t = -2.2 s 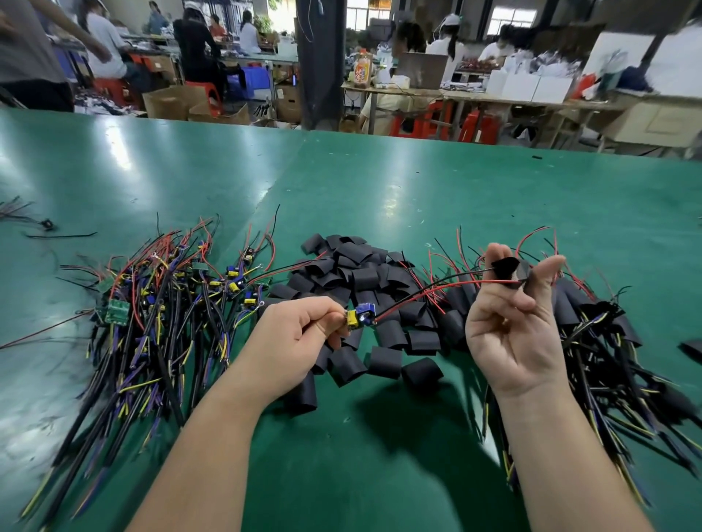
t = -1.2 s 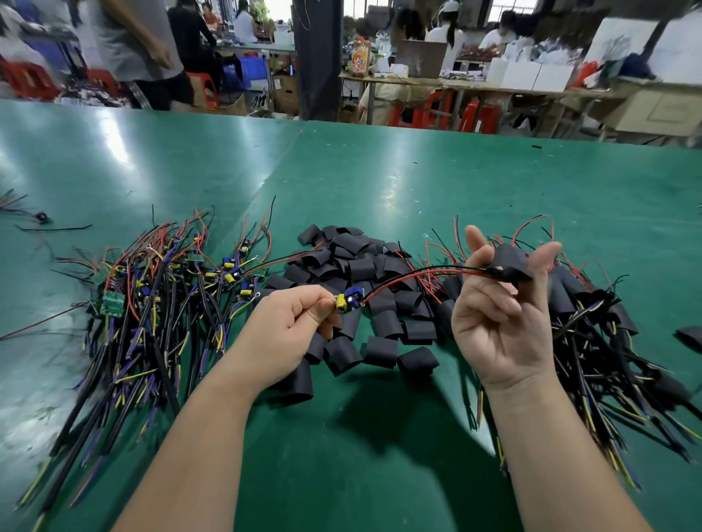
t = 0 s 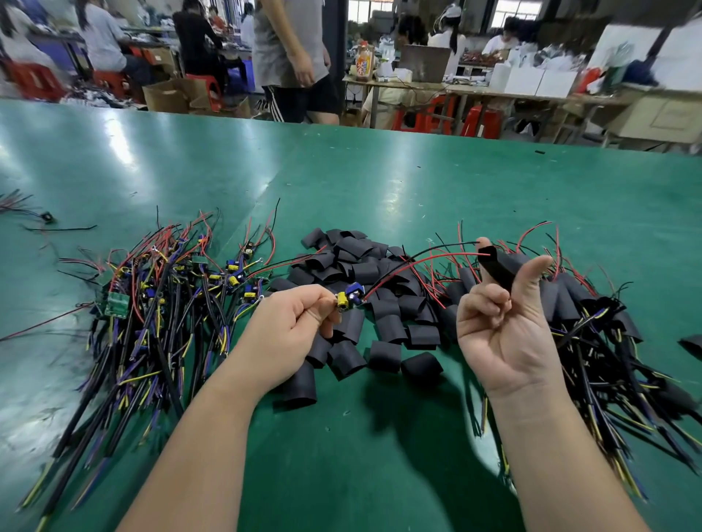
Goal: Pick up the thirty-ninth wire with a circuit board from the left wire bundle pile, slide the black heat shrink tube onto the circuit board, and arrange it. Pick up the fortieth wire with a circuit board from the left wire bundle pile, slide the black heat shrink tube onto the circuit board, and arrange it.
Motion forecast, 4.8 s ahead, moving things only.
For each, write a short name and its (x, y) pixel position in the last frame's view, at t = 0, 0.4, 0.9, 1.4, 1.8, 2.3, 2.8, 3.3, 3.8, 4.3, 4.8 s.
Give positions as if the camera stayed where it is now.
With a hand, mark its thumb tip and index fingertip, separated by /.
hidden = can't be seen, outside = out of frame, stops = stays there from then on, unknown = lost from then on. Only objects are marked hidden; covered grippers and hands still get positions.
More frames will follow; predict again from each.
wire with circuit board: (350, 296) (358, 304) (367, 317) (373, 314) (367, 322) (369, 321) (367, 320) (362, 320) (372, 305) (528, 268) (535, 277)
black heat shrink tube: (499, 265) (501, 266) (420, 293) (409, 299) (386, 314) (385, 315) (386, 316) (379, 316) (385, 299) (529, 254) (521, 267)
left hand: (333, 295)/(341, 321) (341, 301)/(346, 329) (349, 314)/(354, 342) (355, 312)/(360, 335) (358, 318)/(357, 340) (354, 311)/(349, 345) (358, 309)/(348, 346) (352, 311)/(334, 347) (352, 299)/(348, 288) (273, 286)/(276, 301) (229, 291)/(237, 268)
right hand: (553, 264)/(493, 240) (554, 262)/(499, 250) (427, 275)/(423, 278) (412, 286)/(408, 294) (383, 300)/(384, 302) (383, 298)/(373, 308) (383, 296)/(375, 309) (367, 309)/(368, 298) (384, 305)/(391, 290) (535, 231)/(547, 241) (502, 256)/(498, 244)

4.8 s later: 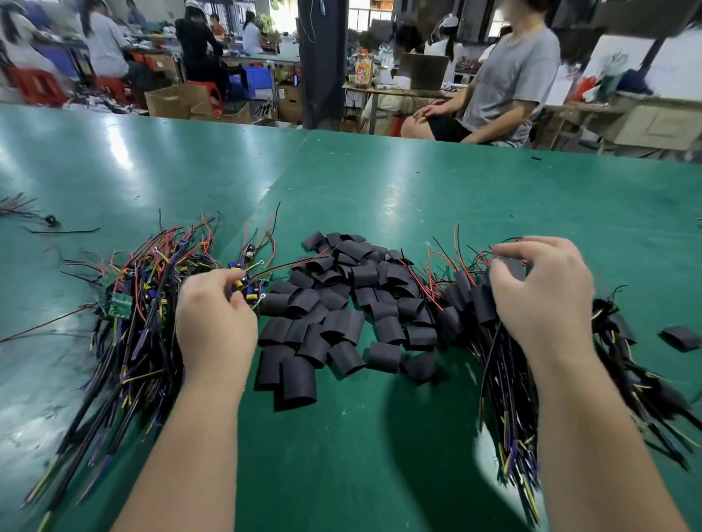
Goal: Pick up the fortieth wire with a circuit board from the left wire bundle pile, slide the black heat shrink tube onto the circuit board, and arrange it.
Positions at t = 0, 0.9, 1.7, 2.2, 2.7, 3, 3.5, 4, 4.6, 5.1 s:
wire with circuit board: (529, 278) (541, 292) stops
black heat shrink tube: (516, 269) (542, 274) stops
wire with circuit board: hidden (241, 289) (377, 302) (381, 316) (381, 313) (321, 256) (290, 253) (310, 261) (301, 260) (321, 261)
left hand: (230, 291)/(238, 269) (258, 290)/(251, 301) (351, 303)/(360, 286) (369, 330)/(367, 326) (367, 318)/(381, 332) (302, 275)/(320, 295) (271, 268)/(290, 287) (282, 279)/(303, 293) (278, 271)/(295, 296) (299, 270)/(315, 299)
right hand: (497, 258)/(493, 247) (406, 304)/(396, 298) (389, 288)/(383, 288) (379, 299)/(382, 307) (383, 297)/(382, 297) (348, 291)/(338, 264) (303, 295)/(313, 296) (366, 359)/(357, 336) (309, 404)/(285, 353) (467, 263)/(443, 262)

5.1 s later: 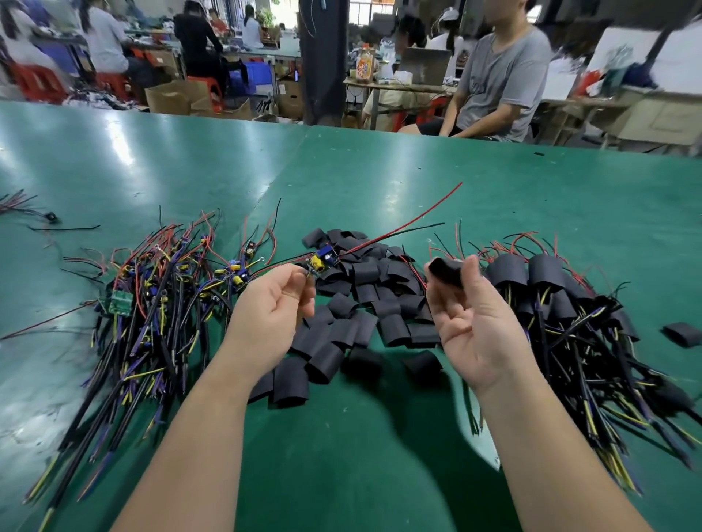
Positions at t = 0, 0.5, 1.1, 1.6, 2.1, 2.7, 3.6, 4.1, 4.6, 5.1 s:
wire with circuit board: (321, 259) (339, 271) (345, 285) (347, 291) (348, 294) (354, 286) (375, 291) (379, 301) (368, 294) (366, 287)
black heat shrink tube: (446, 271) (484, 254) (481, 265) (489, 266) (493, 267) (422, 279) (416, 276) (415, 284) (402, 284) (406, 283)
left hand: (300, 268)/(315, 296) (315, 280)/(325, 309) (318, 287)/(324, 316) (319, 291)/(321, 319) (316, 294)/(319, 319) (331, 291)/(335, 318) (353, 297)/(352, 326) (354, 308)/(353, 338) (359, 298)/(351, 332) (353, 288)/(365, 317)
right hand: (469, 261)/(445, 260) (513, 247)/(476, 241) (505, 249)/(467, 257) (512, 245)/(482, 262) (519, 243)/(484, 260) (423, 274)/(427, 260) (424, 276)/(422, 262) (423, 282)/(418, 264) (398, 295)/(410, 267) (404, 294)/(412, 270)

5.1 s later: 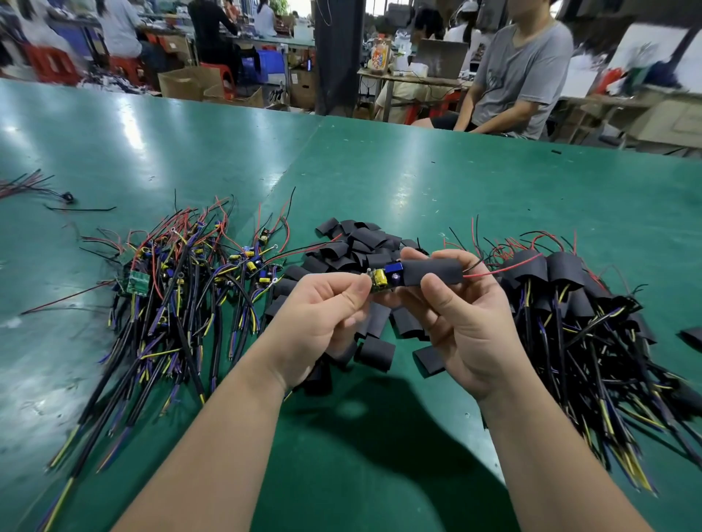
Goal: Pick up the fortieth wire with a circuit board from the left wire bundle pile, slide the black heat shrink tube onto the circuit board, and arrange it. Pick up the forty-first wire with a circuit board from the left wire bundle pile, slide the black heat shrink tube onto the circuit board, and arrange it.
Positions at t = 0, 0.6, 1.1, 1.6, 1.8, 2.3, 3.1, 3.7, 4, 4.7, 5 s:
wire with circuit board: (386, 276) (384, 294) (462, 266) (508, 274) (528, 278) (579, 287) (579, 287) (579, 287) (579, 287) hidden hidden
black heat shrink tube: (431, 272) (403, 287) (472, 247) (552, 265) (559, 267) (578, 270) stops
wire with circuit board: hidden hidden hidden hidden hidden hidden (220, 268) (384, 291) (382, 300) (329, 269) (326, 268)
left hand: (373, 277)/(382, 307) (380, 295)/(386, 327) (322, 251)/(339, 274) (276, 299)/(259, 280) (270, 297)/(259, 299) (217, 251)/(230, 232) (246, 281)/(234, 283) (359, 288)/(355, 296) (363, 310)/(366, 311) (308, 275)/(315, 287) (305, 273)/(313, 284)
right hand: (427, 285)/(433, 261) (398, 297)/(398, 273) (466, 249)/(485, 242) (560, 280)/(543, 269) (550, 287)/(550, 277) (388, 296)/(381, 276) (386, 318)/(374, 310) (397, 281)/(392, 263) (380, 303)/(376, 278) (349, 254)/(360, 210) (351, 255)/(349, 239)

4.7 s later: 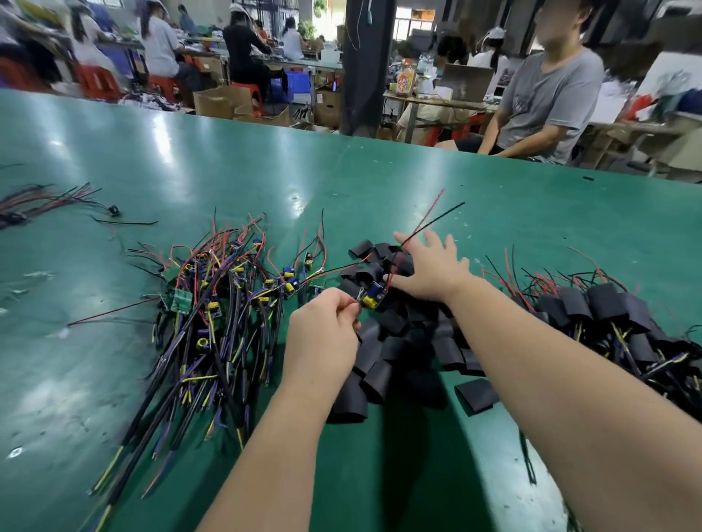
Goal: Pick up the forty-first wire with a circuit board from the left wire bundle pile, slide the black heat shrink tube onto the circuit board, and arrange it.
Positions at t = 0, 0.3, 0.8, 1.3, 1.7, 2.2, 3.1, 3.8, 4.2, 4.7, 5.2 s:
wire with circuit board: (372, 296) (368, 295) (352, 277) (366, 287) (363, 289) (366, 291) (411, 350) (403, 350) (420, 335) (421, 325) (422, 337)
black heat shrink tube: hidden hidden hidden hidden hidden (433, 367) (571, 304) (569, 302) (469, 324) (472, 319) (454, 334)
left hand: (350, 301)/(357, 314) (347, 299)/(354, 310) (334, 287)/(341, 293) (347, 296)/(352, 306) (346, 293)/(349, 304) (349, 293)/(353, 304) (397, 351)/(387, 372) (389, 350)/(377, 371) (402, 336)/(392, 354) (404, 325)/(405, 344) (412, 331)/(410, 346)
right hand: (384, 278)/(396, 235) (385, 279)/(383, 263) (360, 355)/(366, 312) (348, 378)/(347, 328) (355, 363)/(358, 361) (418, 369)/(421, 365) (596, 291)/(576, 291) (603, 289)/(569, 292) (471, 323)/(470, 300) (481, 320)/(472, 305) (454, 336)/(461, 320)

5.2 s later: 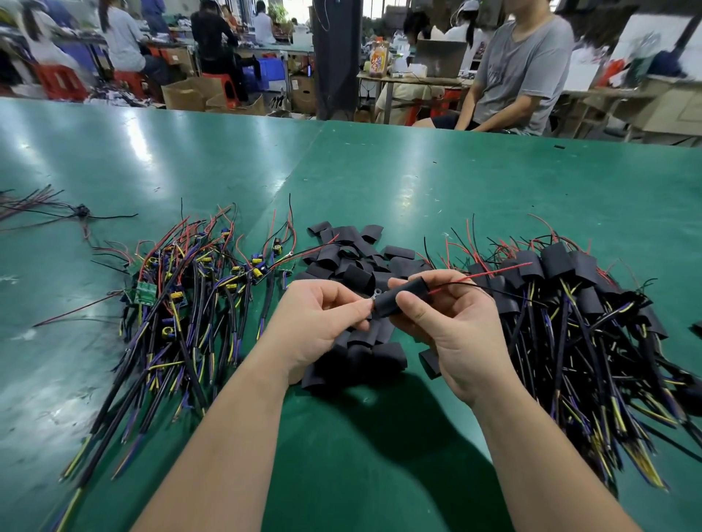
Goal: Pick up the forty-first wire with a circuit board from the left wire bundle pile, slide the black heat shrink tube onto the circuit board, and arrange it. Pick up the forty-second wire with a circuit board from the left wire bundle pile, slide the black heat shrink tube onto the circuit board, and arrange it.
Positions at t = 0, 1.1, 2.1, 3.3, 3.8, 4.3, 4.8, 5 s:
wire with circuit board: (380, 306) (382, 302) hidden (544, 268) stops
black heat shrink tube: (399, 297) (400, 298) (561, 256) (548, 248) stops
left hand: (369, 301)/(366, 314) (378, 306)/(376, 305) (289, 304)/(263, 291) (253, 298)/(243, 279) (264, 299)/(256, 309) (290, 303)/(271, 304) (264, 297)/(246, 303) (257, 295)/(252, 316)
right hand: (402, 300)/(412, 285) (396, 294)/(400, 282) (565, 282)/(547, 254) (379, 328)/(367, 322) stops

